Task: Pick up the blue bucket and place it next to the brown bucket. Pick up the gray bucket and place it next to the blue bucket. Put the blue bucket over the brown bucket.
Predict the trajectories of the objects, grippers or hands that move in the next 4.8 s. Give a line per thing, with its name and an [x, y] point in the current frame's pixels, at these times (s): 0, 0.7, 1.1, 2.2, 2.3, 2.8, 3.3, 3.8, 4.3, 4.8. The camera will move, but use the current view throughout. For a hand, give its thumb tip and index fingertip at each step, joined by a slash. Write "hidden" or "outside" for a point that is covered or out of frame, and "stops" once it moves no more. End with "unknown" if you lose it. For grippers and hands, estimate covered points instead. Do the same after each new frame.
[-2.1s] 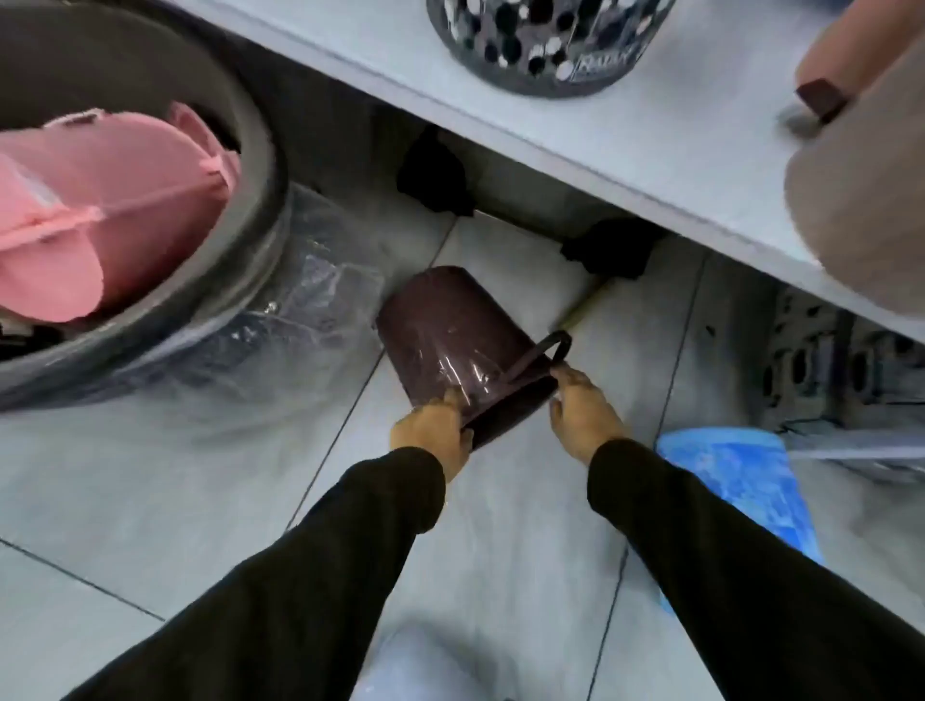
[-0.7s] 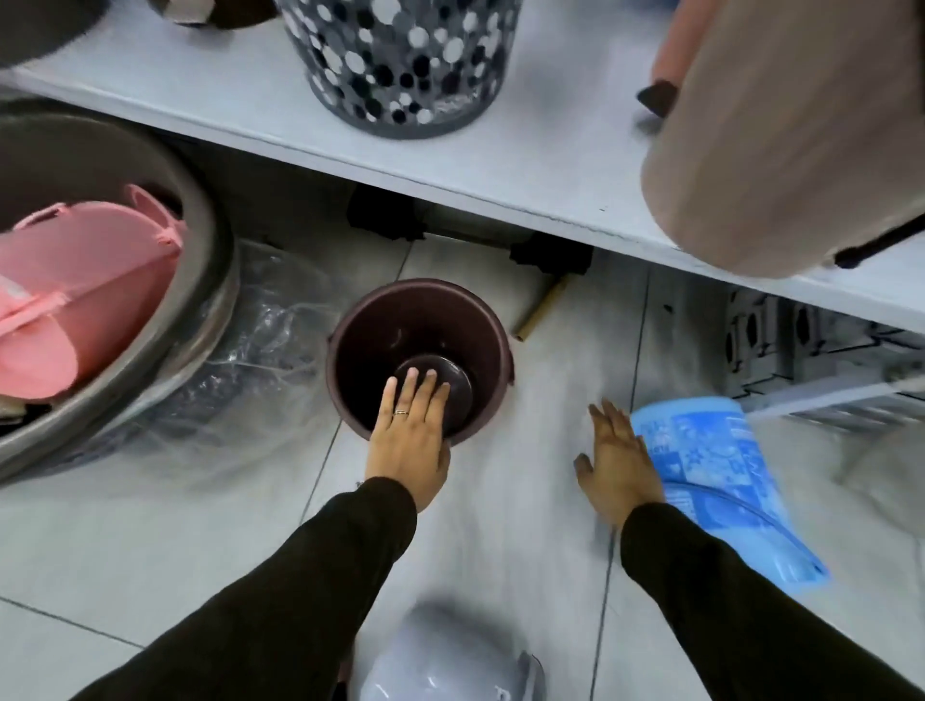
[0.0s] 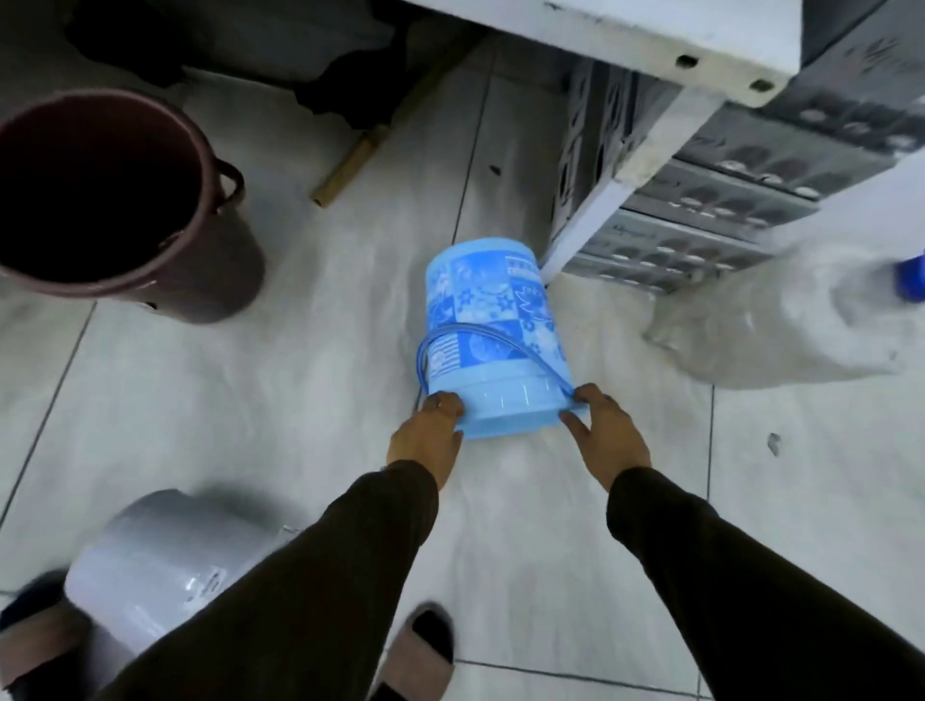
blue plastic bucket: [496, 340] [519, 316] [523, 319] [523, 319] [523, 319] [523, 319] [523, 319] [518, 332] [213, 231] outside
gray plastic bucket: [171, 567] [171, 567] [171, 567] [230, 525] [227, 540] [220, 554] stops
left hand: [464, 426]/[459, 407] [438, 320]/[422, 324] [375, 418]/[381, 391] [55, 617]/[102, 615] [73, 632]/[130, 619] [62, 681]/[141, 621] [421, 393]/[392, 369] [447, 374]/[388, 299] outside outside
right hand: [567, 409]/[575, 395] [606, 350]/[633, 316] [580, 406]/[618, 364] [224, 671]/[205, 657] [259, 673]/[237, 671] [242, 678]/[281, 604] [566, 409]/[595, 422] [569, 414]/[581, 398] [344, 315]/[360, 245] outside

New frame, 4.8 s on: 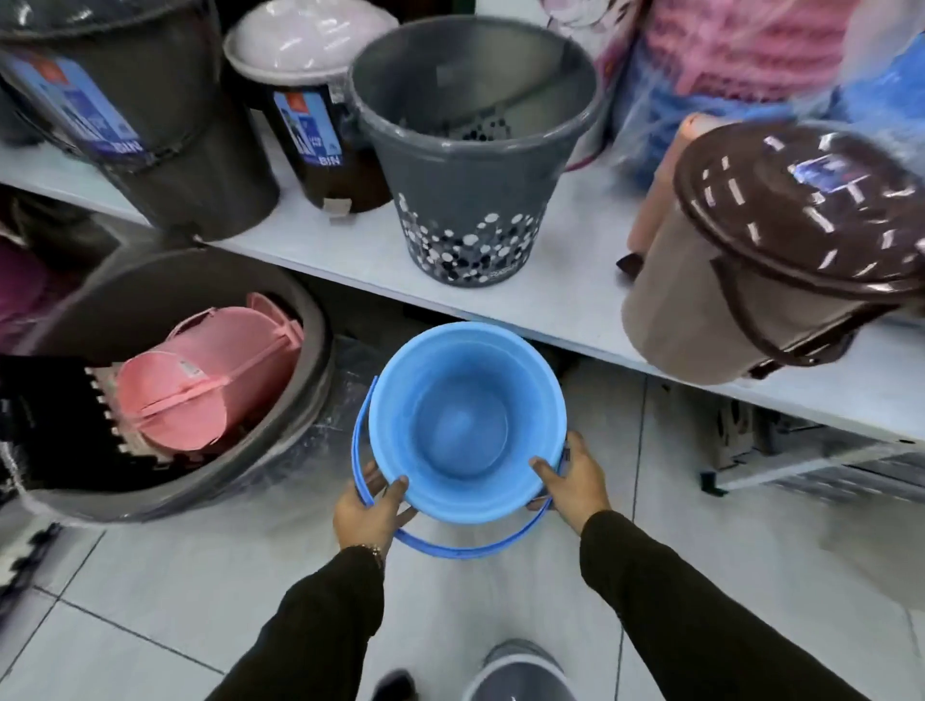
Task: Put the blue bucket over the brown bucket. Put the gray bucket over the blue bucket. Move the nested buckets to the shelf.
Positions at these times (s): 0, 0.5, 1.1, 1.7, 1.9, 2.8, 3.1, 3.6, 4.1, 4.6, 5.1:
brown plastic bucket: [456, 433] [456, 433] [456, 433] [456, 433] [456, 433] hidden hidden hidden [480, 504] [535, 330] outside
blue plastic bucket: [467, 422] [459, 450] [456, 456] [456, 456] [456, 456] [456, 456] [456, 453] [455, 471] [459, 554] hidden hidden
gray plastic bucket: [519, 676] [519, 676] [519, 676] [559, 683] [585, 609] [456, 459] [455, 459] [451, 478] [452, 537] [409, 500] outside
left hand: [403, 485]/[387, 469] [404, 487]/[394, 475] [467, 667]/[439, 644] outside [522, 693]/[504, 641] [410, 481]/[387, 451] [413, 479]/[389, 458] [393, 495]/[384, 458] [319, 607]/[316, 517] unknown
right hand: [531, 464]/[545, 438] [489, 492]/[513, 477] outside/[590, 699] outside outside/[685, 663] [490, 485]/[525, 462] [488, 484]/[516, 468] [485, 510]/[522, 488] [536, 658]/[630, 556] unknown

